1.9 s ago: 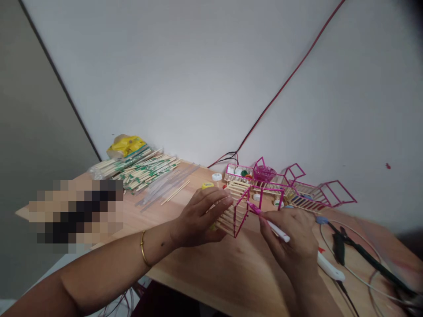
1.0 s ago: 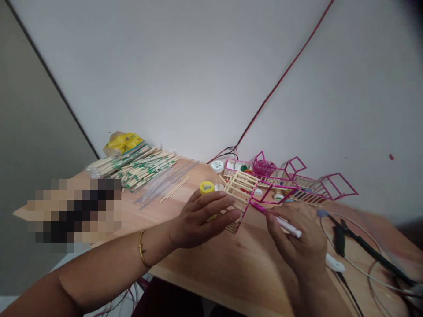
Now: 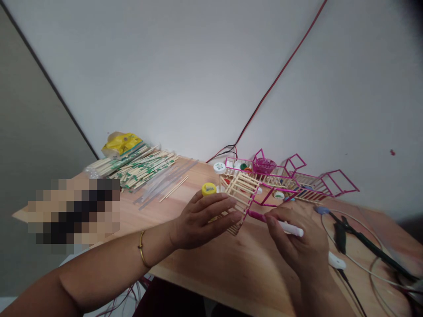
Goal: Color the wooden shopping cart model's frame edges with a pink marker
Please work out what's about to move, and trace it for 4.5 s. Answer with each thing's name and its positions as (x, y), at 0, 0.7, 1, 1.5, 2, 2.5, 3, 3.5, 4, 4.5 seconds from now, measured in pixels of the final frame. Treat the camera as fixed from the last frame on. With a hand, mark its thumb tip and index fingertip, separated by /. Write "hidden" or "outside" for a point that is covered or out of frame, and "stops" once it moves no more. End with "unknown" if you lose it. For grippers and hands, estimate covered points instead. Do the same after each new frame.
wooden shopping cart model with pink edges and yellow wheels: (238, 201) (238, 201) (238, 200) (236, 198) (235, 195) (233, 194) stops
pink marker with white barrel: (276, 224) (275, 217) (274, 223) (271, 230) (272, 233) (268, 235) stops
left hand: (228, 223)/(238, 217) (226, 222)/(238, 217) (226, 222)/(237, 216) (227, 219)/(236, 211) (226, 217)/(234, 209) (225, 216)/(233, 206) stops
right hand: (268, 215)/(267, 219) (267, 212)/(265, 215) (266, 216)/(265, 220) (264, 220)/(263, 226) (264, 223)/(263, 230) stops

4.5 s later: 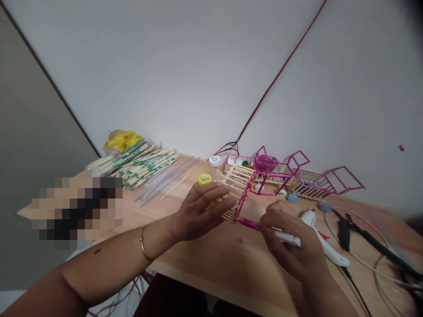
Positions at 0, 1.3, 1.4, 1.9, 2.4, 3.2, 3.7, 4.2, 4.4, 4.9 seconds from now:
wooden shopping cart model with pink edges and yellow wheels: (232, 191) (232, 191) (232, 191) (232, 190) (232, 191) (232, 190) (231, 190) (231, 192) (229, 192) (221, 194)
pink marker with white barrel: (269, 232) (269, 229) (270, 227) (276, 228) (272, 231) (273, 231) (275, 228) (290, 225) (287, 226) (273, 213)
left hand: (224, 213)/(233, 202) (225, 213)/(233, 202) (226, 213)/(233, 201) (226, 214)/(233, 200) (225, 213)/(233, 199) (226, 213)/(233, 198) (226, 211)/(230, 192) (231, 216)/(223, 180) (231, 215)/(218, 180) (224, 208)/(207, 181)
right hand: (264, 222)/(262, 229) (264, 221)/(262, 227) (264, 220)/(262, 226) (268, 222)/(264, 224) (264, 225)/(261, 228) (266, 226)/(262, 226) (266, 223)/(262, 225) (282, 223)/(279, 219) (276, 223)/(275, 220) (268, 211)/(264, 208)

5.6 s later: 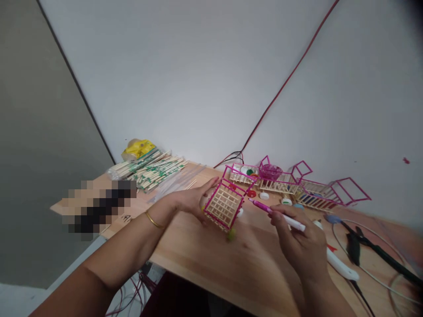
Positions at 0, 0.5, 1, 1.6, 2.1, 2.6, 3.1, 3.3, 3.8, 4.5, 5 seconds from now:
wooden shopping cart model with pink edges and yellow wheels: (225, 204) (236, 208) (239, 210) (239, 210) (237, 207) (236, 205) (236, 205) (236, 204) (235, 203) (238, 210) (240, 215)
pink marker with white barrel: (277, 214) (272, 219) (261, 218) (255, 222) (250, 225) (250, 231) (250, 232) (251, 231) (250, 240) (261, 221) (263, 220)
left hand: (205, 230)/(219, 176) (228, 241)/(234, 184) (236, 245)/(235, 183) (236, 244)/(233, 183) (237, 241)/(233, 183) (235, 238)/(230, 181) (236, 237)/(230, 181) (236, 236)/(230, 181) (237, 231)/(232, 184) (235, 243)/(234, 184) (236, 249)/(236, 189)
right hand: (274, 212)/(271, 210) (266, 218)/(264, 214) (260, 222)/(258, 214) (251, 224)/(249, 216) (248, 227)/(245, 222) (248, 231)/(243, 226) (248, 230)/(244, 226) (249, 231)/(244, 228) (246, 236)/(244, 235) (257, 222)/(255, 215) (259, 221)/(257, 213)

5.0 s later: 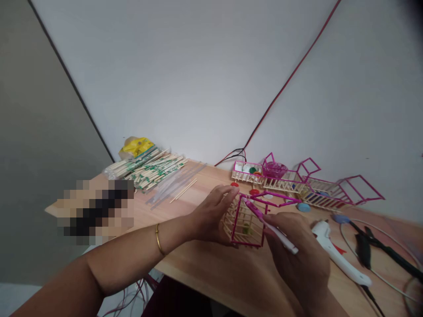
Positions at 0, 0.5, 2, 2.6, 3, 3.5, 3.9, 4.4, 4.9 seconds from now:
wooden shopping cart model with pink edges and yellow wheels: (244, 219) (243, 216) (242, 210) (238, 203) (243, 215) (246, 220) (246, 220) (245, 214) (241, 205)
pink marker with white barrel: (270, 226) (268, 232) (262, 234) (258, 238) (266, 235) (280, 233) (283, 233) (274, 235) (263, 237)
left hand: (239, 255)/(239, 190) (238, 249)/(238, 188) (237, 240)/(234, 184) (237, 233)/(230, 177) (242, 242)/(238, 188) (240, 243)/(241, 194) (241, 244)/(242, 195) (239, 238)/(239, 189) (239, 234)/(233, 180)
right hand: (266, 228)/(264, 218) (264, 231)/(261, 226) (259, 232)/(254, 230) (253, 235)/(249, 233) (261, 231)/(257, 229) (275, 231)/(270, 224) (278, 230)/(272, 222) (270, 232)/(265, 228) (259, 234)/(256, 233)

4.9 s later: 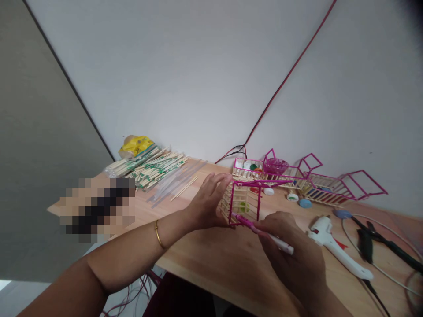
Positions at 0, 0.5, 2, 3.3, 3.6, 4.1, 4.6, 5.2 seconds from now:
pink marker with white barrel: (263, 233) (261, 234) (274, 228) (251, 236) (248, 237) (250, 242) (252, 234) (251, 238)
left hand: (239, 231)/(232, 177) (239, 227)/(230, 174) (240, 234)/(239, 186) (237, 233)/(230, 177) stops
right hand: (258, 230)/(256, 229) (255, 229)/(252, 228) (269, 227)/(265, 221) (245, 234)/(243, 232) (243, 235)/(240, 234) (244, 236)/(242, 238) (248, 232)/(245, 231) (248, 235)/(244, 235)

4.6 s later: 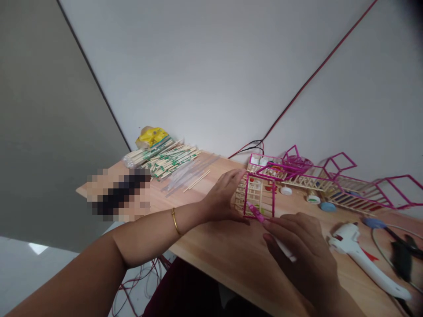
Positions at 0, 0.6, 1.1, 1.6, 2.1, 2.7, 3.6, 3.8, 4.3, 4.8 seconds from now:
wooden shopping cart model with pink edges and yellow wheels: (256, 195) (256, 196) (256, 196) (256, 196) (256, 197) (257, 199) (256, 198) (256, 198) (256, 195) (260, 207)
pink marker with white barrel: (272, 232) (271, 237) (272, 238) (272, 240) (277, 237) (274, 235) (274, 243) (276, 244) (290, 237) (321, 223)
left hand: (252, 227)/(248, 170) (252, 226)/(248, 170) (254, 226)/(249, 171) (253, 227)/(249, 171) (252, 229)/(250, 172) (252, 231)/(250, 173) (252, 229)/(251, 173) (253, 229)/(252, 173) (252, 228)/(252, 171) (249, 239)/(261, 181)
right hand: (267, 230)/(265, 229) (267, 233)/(263, 232) (268, 234)/(264, 235) (269, 234)/(265, 236) (271, 233)/(267, 231) (270, 231)/(267, 231) (270, 235)/(265, 238) (272, 235)/(267, 238) (283, 227)/(283, 236) (316, 217)/(312, 220)

